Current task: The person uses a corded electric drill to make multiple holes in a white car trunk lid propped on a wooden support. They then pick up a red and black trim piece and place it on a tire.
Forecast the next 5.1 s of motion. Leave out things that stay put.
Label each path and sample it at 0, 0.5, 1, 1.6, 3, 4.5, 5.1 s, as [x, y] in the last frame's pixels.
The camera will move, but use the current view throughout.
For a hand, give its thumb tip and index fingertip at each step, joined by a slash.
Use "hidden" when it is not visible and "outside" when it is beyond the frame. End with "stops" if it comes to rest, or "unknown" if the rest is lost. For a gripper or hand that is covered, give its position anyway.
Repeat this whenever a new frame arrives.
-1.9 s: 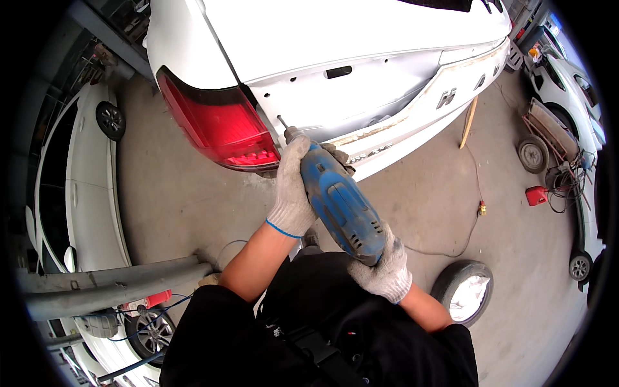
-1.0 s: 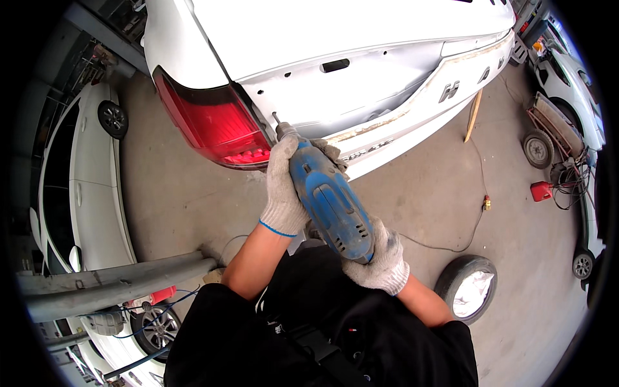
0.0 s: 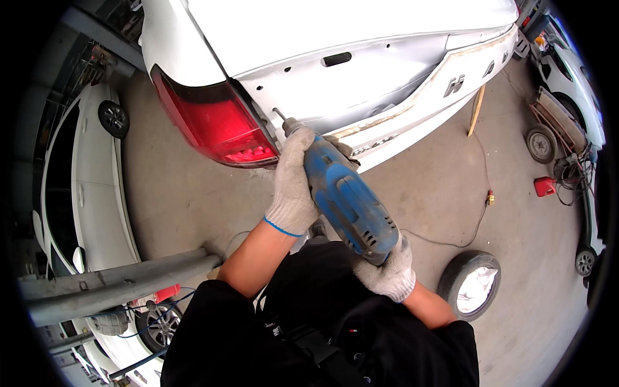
blue corded electric drill: [343, 193] [336, 200] [344, 195] [331, 199] [329, 197] [555, 180] [555, 117]
left hand: [300, 126]/[334, 143] [294, 131]/[328, 145] [300, 130]/[331, 144] [297, 130]/[326, 144] [288, 132]/[322, 149] [557, 144]/[558, 158] [555, 82]/[559, 94]
right hand: [355, 255]/[366, 218] [351, 263]/[363, 217] [356, 255]/[365, 217] [349, 263]/[362, 218] [346, 259]/[358, 216] [513, 246]/[516, 244] [533, 270]/[525, 272]

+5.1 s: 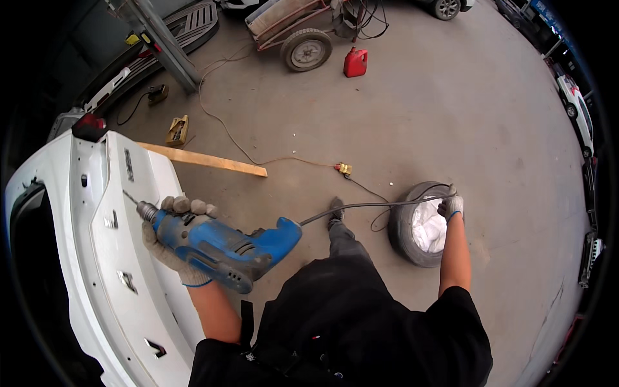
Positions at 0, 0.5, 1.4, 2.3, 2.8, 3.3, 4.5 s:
blue corded electric drill: [215, 248] [205, 118] [187, 90] [202, 38] [219, 57] [222, 76] [190, 77]
left hand: [144, 229]/[166, 207] [156, 136]/[174, 126] [172, 111]/[177, 110] [199, 62]/[206, 62] [270, 145]/[281, 149] [294, 83]/[307, 81] [226, 121]/[233, 121]
right hand: [451, 184]/[447, 193] [394, 113]/[398, 118] [310, 67]/[309, 65] [228, 39]/[226, 41] [228, 59]/[230, 60] [225, 84]/[229, 84] [172, 80]/[177, 84]

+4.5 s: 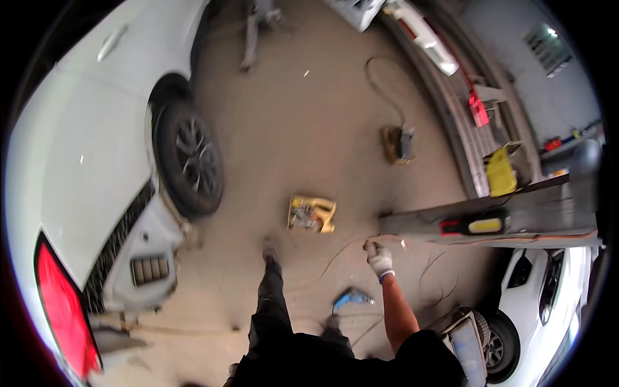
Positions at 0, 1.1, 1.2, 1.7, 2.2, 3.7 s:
long red and black trim piece: [466, 82] [466, 82] [466, 82] [466, 82] [443, 52] [442, 8]
left hand: [241, 360]/[242, 365] [291, 92]/[288, 96] [297, 85]/[294, 89] [329, 16]/[327, 20] [359, 26]/[358, 28] [443, 4]/[444, 7]
right hand: [373, 244]/[366, 248] [400, 39]/[402, 46] [397, 31]/[399, 37] [435, 62]/[436, 69] [450, 64]/[457, 68] [449, 13]/[448, 20]

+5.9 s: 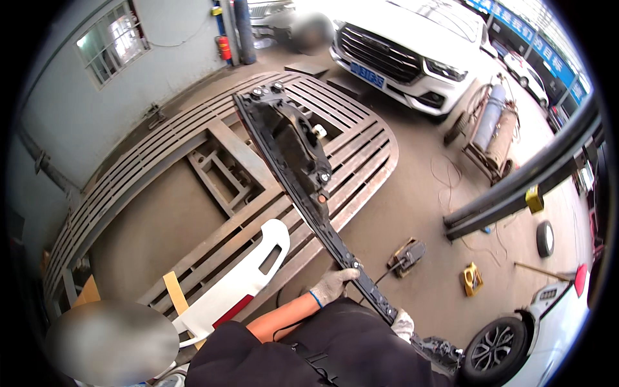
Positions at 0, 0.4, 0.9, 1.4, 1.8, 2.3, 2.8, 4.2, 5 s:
long red and black trim piece: [346, 259] [347, 267] [345, 265] [346, 266] [343, 265] [356, 282] [419, 291] [538, 261] [549, 229]
left hand: [355, 275]/[356, 264] [352, 277]/[354, 265] [349, 277]/[352, 265] [348, 276]/[350, 266] [346, 275]/[347, 265] [352, 265]/[356, 257] [437, 293]/[442, 284] [546, 256]/[543, 256] [551, 230]/[550, 231]
right hand: [385, 321]/[398, 311] [383, 327]/[395, 315] [381, 327]/[392, 316] [378, 328]/[390, 317] [375, 329]/[388, 317] [369, 334]/[381, 327] [388, 345]/[399, 342] [523, 282]/[520, 287] [545, 232]/[542, 236]

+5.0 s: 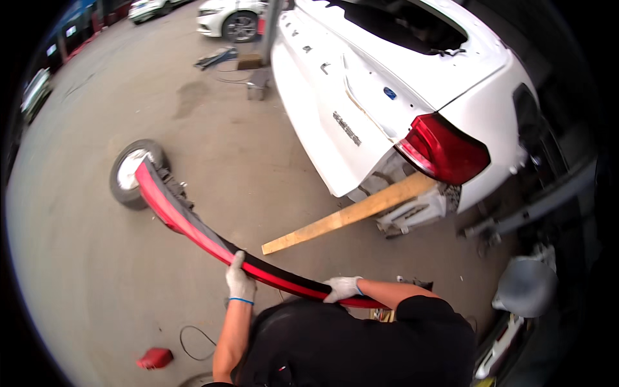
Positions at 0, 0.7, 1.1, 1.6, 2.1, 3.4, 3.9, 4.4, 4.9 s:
long red and black trim piece: [263, 271] [172, 188] [140, 170] [128, 172] [127, 174] [144, 187] stops
left hand: [242, 253]/[239, 250] [158, 171]/[162, 173] [130, 157]/[131, 159] [120, 161]/[122, 165] [87, 219]/[86, 223] [84, 200]/[85, 200] [130, 234]/[130, 234] [189, 257]/[185, 258] [223, 262]/[219, 263]
right hand: [327, 301]/[321, 292] [196, 228]/[202, 225] [149, 180]/[160, 180] [127, 174]/[135, 175] [130, 182]/[134, 185] [133, 284]/[137, 294] [197, 342]/[200, 347] [283, 332]/[281, 335] [306, 341]/[302, 351]

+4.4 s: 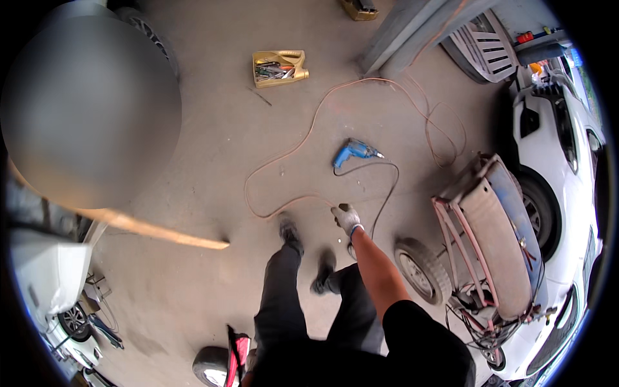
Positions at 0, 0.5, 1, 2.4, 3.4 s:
blue corded electric drill: [356, 150] [362, 150] [358, 194] hidden hidden
left hand: [260, 353]/[263, 354] [252, 310]/[255, 313] [227, 271]/[229, 272] unknown
right hand: [331, 208]/[337, 207] [344, 162]/[359, 165] [366, 224]/[376, 200] unknown

